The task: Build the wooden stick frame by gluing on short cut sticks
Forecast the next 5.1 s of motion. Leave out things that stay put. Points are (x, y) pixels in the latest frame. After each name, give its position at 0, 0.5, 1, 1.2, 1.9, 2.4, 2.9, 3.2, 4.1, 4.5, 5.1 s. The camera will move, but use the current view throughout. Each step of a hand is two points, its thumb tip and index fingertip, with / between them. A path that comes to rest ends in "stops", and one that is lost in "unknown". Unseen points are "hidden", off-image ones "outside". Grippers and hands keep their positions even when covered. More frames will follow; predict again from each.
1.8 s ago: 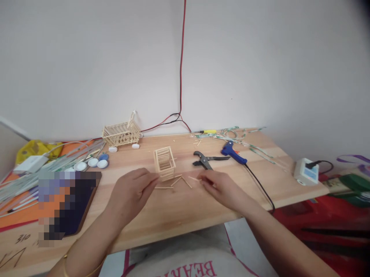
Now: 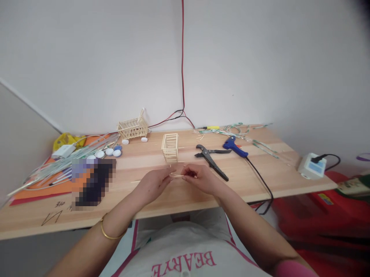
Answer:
long wooden stick: (157, 178) (159, 180) (152, 192) (149, 188) (154, 173) (159, 163) (162, 147) (169, 143) (194, 156) (188, 168) (184, 170)
short wooden stick: (176, 176) (177, 177) (169, 195) (168, 191) (174, 173) (176, 171) (178, 170) (182, 168) hidden hidden hidden
left hand: (172, 176)/(176, 174) (170, 179)/(171, 182) (165, 193)/(166, 198) (162, 189)/(163, 194) (171, 173)/(169, 178) (169, 171)/(169, 169) (181, 164)/(181, 170) (187, 164)/(186, 168) (191, 175)/(191, 180) (184, 181)/(186, 185) (183, 180)/(184, 186)
right hand: (184, 176)/(183, 178) (185, 176)/(181, 177) (170, 175)/(163, 171) (170, 172)/(167, 173) (189, 168)/(187, 169) (182, 174)/(184, 180) (181, 177)/(178, 174) (187, 179)/(188, 173) (190, 174)/(191, 177) (187, 180)/(187, 183) (185, 180)/(187, 184)

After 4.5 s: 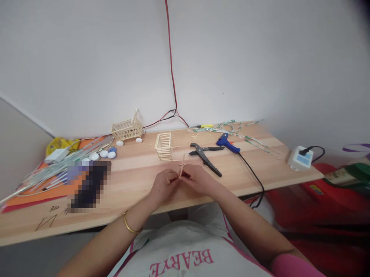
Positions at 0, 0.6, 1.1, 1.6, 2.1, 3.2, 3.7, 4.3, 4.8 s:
long wooden stick: (182, 166) (178, 169) (178, 169) (179, 171) (180, 169) (182, 165) (168, 160) (181, 170) (172, 160)
left hand: (178, 179)/(181, 183) (177, 179)/(178, 184) (177, 179)/(178, 186) (177, 181)/(177, 187) (175, 181)/(177, 186) (177, 181)/(182, 180) (168, 180)/(170, 179) (178, 181)/(183, 182) (173, 177)/(174, 178)
right hand: (181, 178)/(181, 181) (179, 178)/(181, 182) (179, 178)/(178, 182) (179, 179)/(178, 183) (178, 180)/(177, 183) (177, 179)/(178, 181) (167, 178)/(170, 180) (181, 180)/(181, 181) (195, 168)/(194, 170)

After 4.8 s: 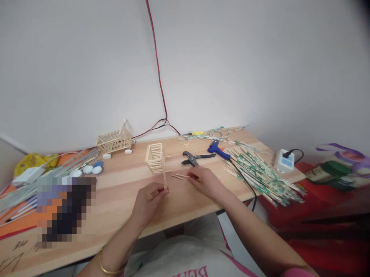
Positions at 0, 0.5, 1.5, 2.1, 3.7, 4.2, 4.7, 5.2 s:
long wooden stick: (164, 172) (170, 175) (170, 185) (172, 178) (164, 171) (150, 192) (103, 224) (106, 211)
bundle of wrapped chopsticks: (261, 174) (261, 174) (261, 174) (261, 174) (271, 168) (196, 175) (111, 182) (15, 191)
left hand: (167, 191)/(168, 192) (168, 190)/(169, 192) (165, 195)/(165, 201) (170, 191)/(172, 192) (168, 187)/(167, 192) (153, 202)/(153, 207) (107, 228)/(109, 233) (106, 220)/(105, 226)
right hand: (188, 180)/(188, 181) (177, 179)/(178, 181) (163, 195)/(164, 198) (173, 194)/(173, 190) (268, 172)/(271, 173) unknown

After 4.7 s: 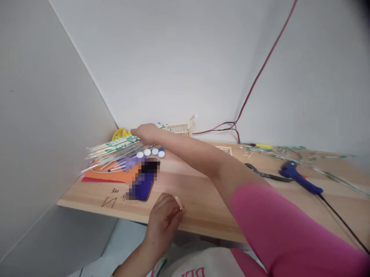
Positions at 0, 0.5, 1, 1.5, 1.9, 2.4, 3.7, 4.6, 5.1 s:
long wooden stick: (179, 203) (177, 192) (187, 170) (229, 181) (226, 185) (223, 187) (244, 187) (245, 191) (243, 188)
bundle of wrapped chopsticks: (173, 166) (118, 151) (126, 144) stops
left hand: (183, 209)/(184, 214) (178, 200)/(177, 206) (193, 190)/(192, 193) (224, 194)/(223, 197) (219, 195)/(221, 199) (220, 198)/(219, 204) (232, 199)/(230, 203) (246, 197)/(241, 197) (240, 194)/(236, 196)

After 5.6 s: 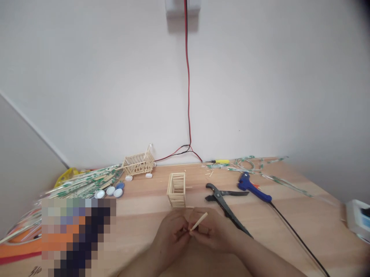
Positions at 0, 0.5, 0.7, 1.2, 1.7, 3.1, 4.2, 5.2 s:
long wooden stick: (198, 222) (199, 223) (199, 221) (200, 222) (200, 223) (192, 224) (220, 206) (219, 241)
left hand: (192, 230)/(190, 235) (193, 230)/(190, 236) (193, 230)/(190, 236) (193, 231)/(188, 237) (193, 231)/(189, 238) (190, 240)/(190, 245) (156, 184)/(161, 181) (146, 145)/(147, 147)
right hand: (194, 233)/(193, 232) (193, 233)/(193, 234) (193, 233)/(194, 233) (193, 233)/(194, 233) (193, 233)/(193, 234) (193, 240)/(196, 246) (206, 231)/(205, 234) (203, 248)/(206, 255)

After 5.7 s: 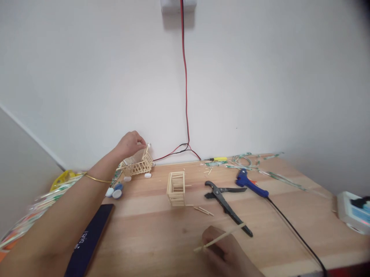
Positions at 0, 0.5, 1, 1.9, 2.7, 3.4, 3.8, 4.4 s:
long wooden stick: (221, 237) (220, 237) (206, 205) (205, 201) (192, 196) (194, 193) (213, 197) (232, 220)
short wooden stick: hidden (140, 147) (199, 227) (202, 224) (194, 220) (194, 218) (199, 221) hidden
black cutting pliers: (224, 202) (224, 202) (224, 202) (224, 202) (224, 202) (243, 212) (234, 232) (220, 238)
left hand: (146, 145)/(146, 147) (144, 150)/(143, 151) (194, 229)/(199, 223) (205, 235)/(204, 241) (198, 229)/(194, 237) (197, 226)/(197, 231) (199, 222)/(201, 225) (190, 227)/(196, 221)
right hand: (205, 246)/(207, 252) (205, 248)/(207, 255) (204, 227)/(204, 230) (202, 232)/(206, 237) (234, 214)/(233, 196) (250, 234)/(232, 203) (239, 264)/(230, 223) (228, 259)/(220, 230)

